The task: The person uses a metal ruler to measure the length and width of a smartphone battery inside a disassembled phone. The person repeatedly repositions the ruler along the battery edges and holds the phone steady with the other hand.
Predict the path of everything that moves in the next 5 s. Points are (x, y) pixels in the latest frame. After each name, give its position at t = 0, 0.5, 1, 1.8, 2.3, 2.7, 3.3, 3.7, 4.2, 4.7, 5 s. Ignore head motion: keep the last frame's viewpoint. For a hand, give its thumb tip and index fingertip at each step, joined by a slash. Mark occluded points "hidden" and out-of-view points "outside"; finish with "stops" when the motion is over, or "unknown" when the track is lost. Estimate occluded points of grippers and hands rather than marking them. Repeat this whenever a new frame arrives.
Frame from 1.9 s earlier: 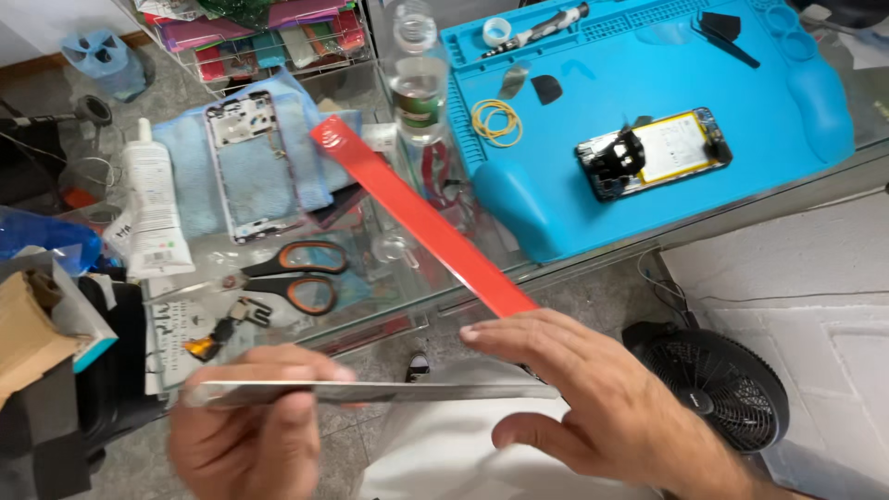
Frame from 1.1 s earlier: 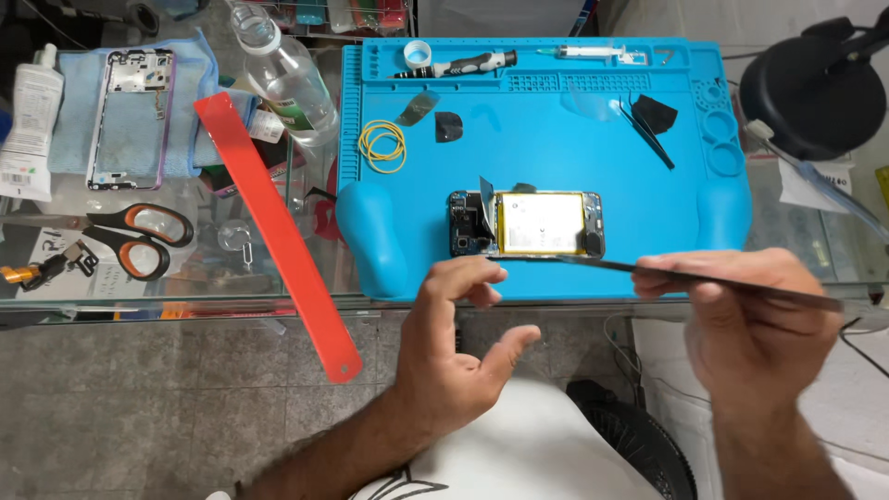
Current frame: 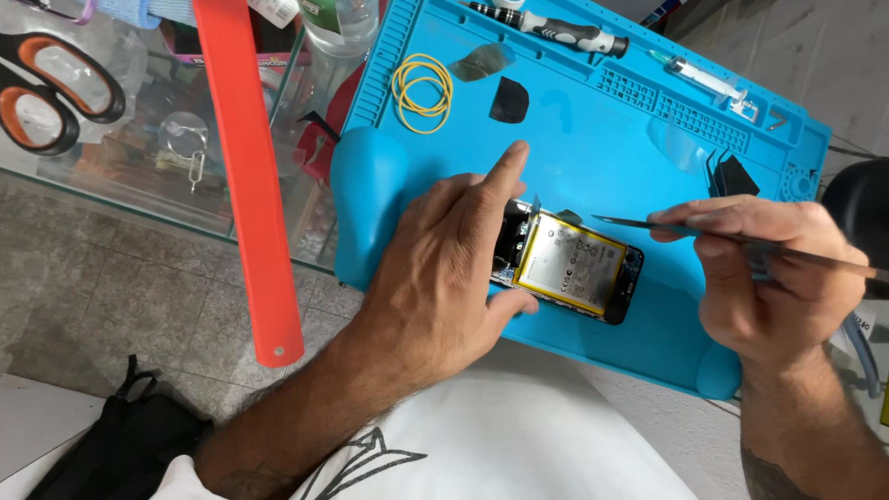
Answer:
steel ruler: (743, 242) (741, 218) (701, 187) (701, 143) (702, 166) (702, 173) (695, 186) (692, 198) (692, 175) (672, 79) (615, 106)
left hand: (532, 316)/(518, 149) (541, 327)/(550, 134) (538, 309)/(567, 137) (529, 317)/(551, 138) (528, 319)/(553, 138) (530, 317)/(554, 141) (533, 319)/(553, 142) (533, 319)/(550, 142) (532, 316)/(551, 142) (528, 315)/(550, 141) (525, 308)/(552, 154)
right hand: (703, 231)/(699, 219) (689, 200)/(692, 237) (671, 184)/(683, 177) (654, 164)/(672, 148) (637, 187)/(667, 175) (586, 216)/(614, 202) (581, 224)/(605, 208) (580, 224)/(604, 213) (583, 219)/(603, 203) (646, 199)/(647, 194) (683, 226)/(691, 226)

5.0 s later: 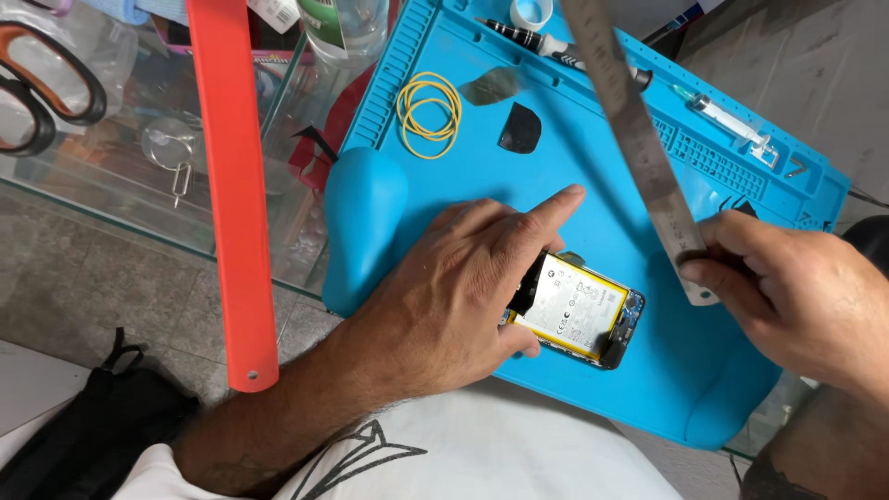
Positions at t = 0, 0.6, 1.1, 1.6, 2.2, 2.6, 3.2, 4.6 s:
steel ruler: (636, 136) (558, 159) stops
left hand: (524, 347)/(570, 199) (527, 353)/(579, 204) (533, 354)/(570, 179) (529, 354)/(569, 174) (527, 351)/(570, 178) (535, 353)/(572, 183) (533, 363)/(563, 173) (525, 357)/(563, 173)
right hand: (694, 270)/(702, 269) (683, 278)/(689, 235) (582, 253)/(570, 256) (584, 253)/(581, 255) (592, 255)/(587, 257) (589, 257)/(575, 258) (582, 246)/(574, 262) (625, 249)/(566, 253)

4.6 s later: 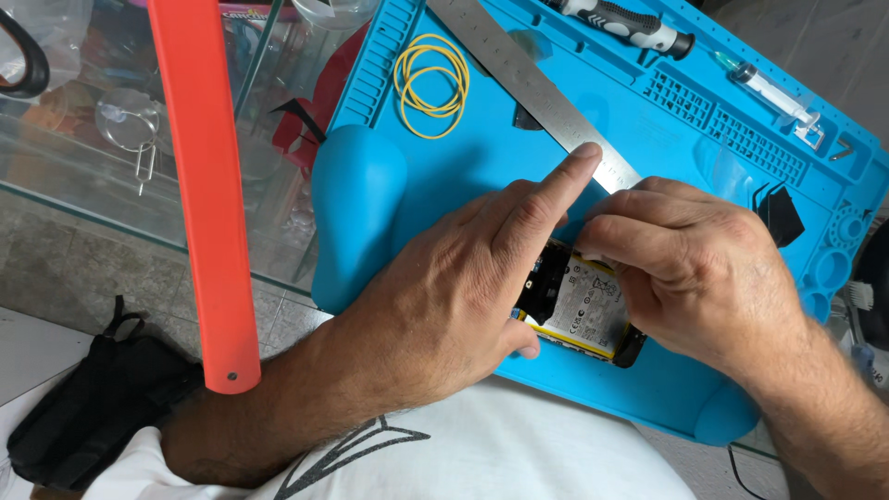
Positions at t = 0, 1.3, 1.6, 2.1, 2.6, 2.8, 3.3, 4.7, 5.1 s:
steel ruler: (567, 125) (567, 125) (567, 125) (567, 125) (567, 125) (567, 125) (573, 140) (810, 229) (804, 234)
opened smartphone with yellow-edged battery: (565, 299) (576, 299) stops
translucent grey plastic film strip: hidden (609, 255) (688, 237) (745, 185) (739, 189) stops
left hand: (533, 353)/(588, 157) (534, 361)/(594, 165) (529, 355)/(593, 167) (525, 349)/(600, 169) (530, 349)/(600, 173) (531, 350)/(606, 179) (533, 352)/(603, 189) (532, 357)/(585, 226) (531, 352)/(590, 217)
right hand: (649, 240)/(583, 244) (641, 253)/(639, 248) (742, 223)/(750, 228) (788, 157)/(794, 144) (873, 191)/(802, 171) (751, 208)/(735, 188) (647, 243)/(682, 224) (734, 245)/(757, 236) (728, 246)/(750, 235)

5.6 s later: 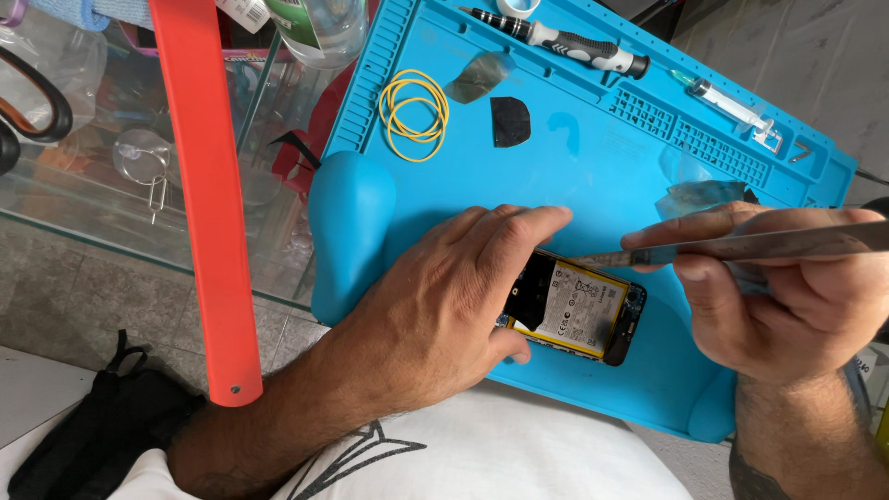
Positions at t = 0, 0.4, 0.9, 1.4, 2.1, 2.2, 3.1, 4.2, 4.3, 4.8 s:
steel ruler: (736, 247) (733, 236) (728, 245) (717, 199) (705, 173) (705, 162) (670, 139) (647, 123) (635, 123) (616, 126)
left hand: (520, 358)/(563, 222) (514, 360)/(561, 225) (517, 365)/(559, 226) (517, 366)/(559, 231) (518, 370)/(562, 227) (519, 369)/(561, 228) (515, 367)/(571, 215) stops
right hand: (686, 256)/(714, 243) (632, 274)/(677, 259) (600, 273)/(607, 261) (588, 262)/(583, 253) (599, 257)/(590, 254) (599, 256)/(588, 249) (590, 249)/(605, 256) (590, 251)/(569, 238) (590, 253)/(567, 233) (579, 253)/(575, 252)

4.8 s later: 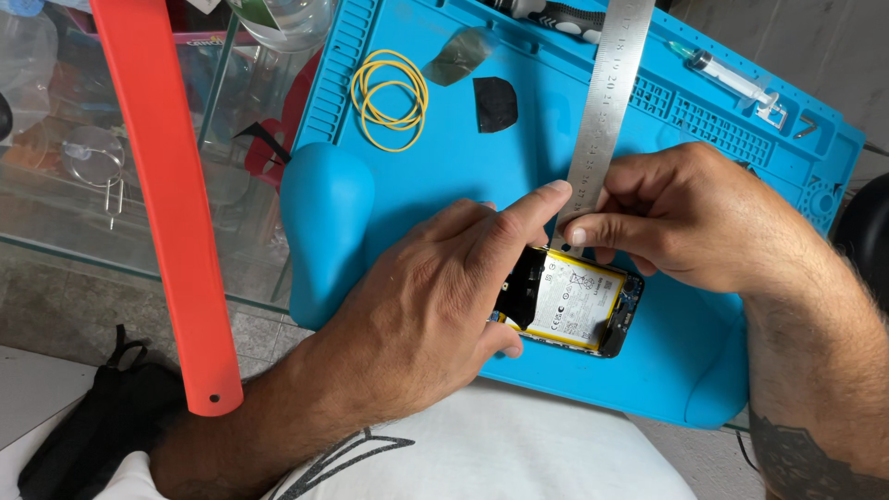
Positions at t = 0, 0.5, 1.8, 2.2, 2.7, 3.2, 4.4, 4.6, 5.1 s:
steel ruler: (606, 100) (682, 115) (682, 124) (653, 113) (634, 117) (678, 111) (737, 130) (702, 103) (677, 109)
right hand: (569, 237)/(566, 236) (584, 245)/(569, 236) (588, 246)/(570, 244) (578, 244)/(596, 259) (571, 243)/(591, 258) (593, 243)/(575, 248) (589, 247)/(576, 250) (592, 247)/(583, 256) (589, 248)/(600, 272)

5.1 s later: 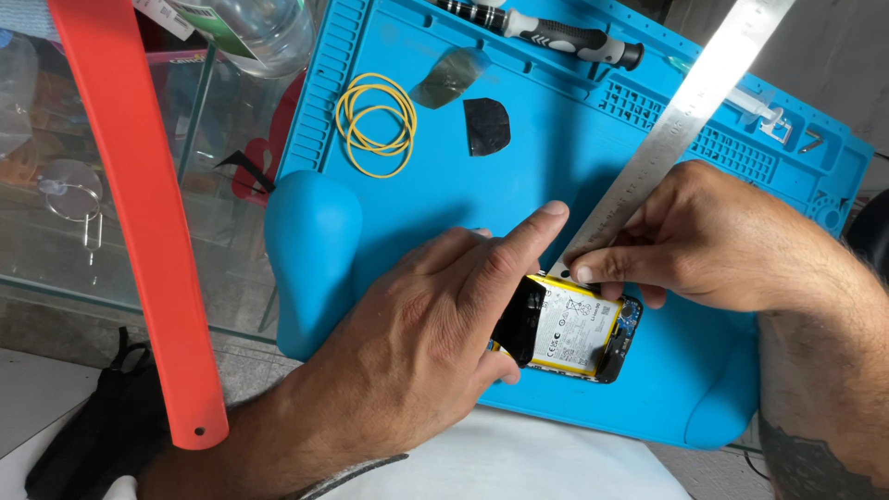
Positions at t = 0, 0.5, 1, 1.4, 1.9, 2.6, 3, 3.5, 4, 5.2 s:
steel ruler: (674, 128) (668, 134) (654, 140) (645, 144) (627, 145) (721, 250) (724, 271) (734, 287) (739, 307) (734, 175)
right hand: (583, 269)/(595, 293) (580, 272)/(597, 297) (581, 271)/(592, 292) (580, 268)/(579, 281) (574, 270)/(587, 282) (590, 293)/(584, 268) (591, 295)/(595, 274) (609, 293)/(613, 286) (609, 302)/(623, 284) (625, 285)/(611, 293)

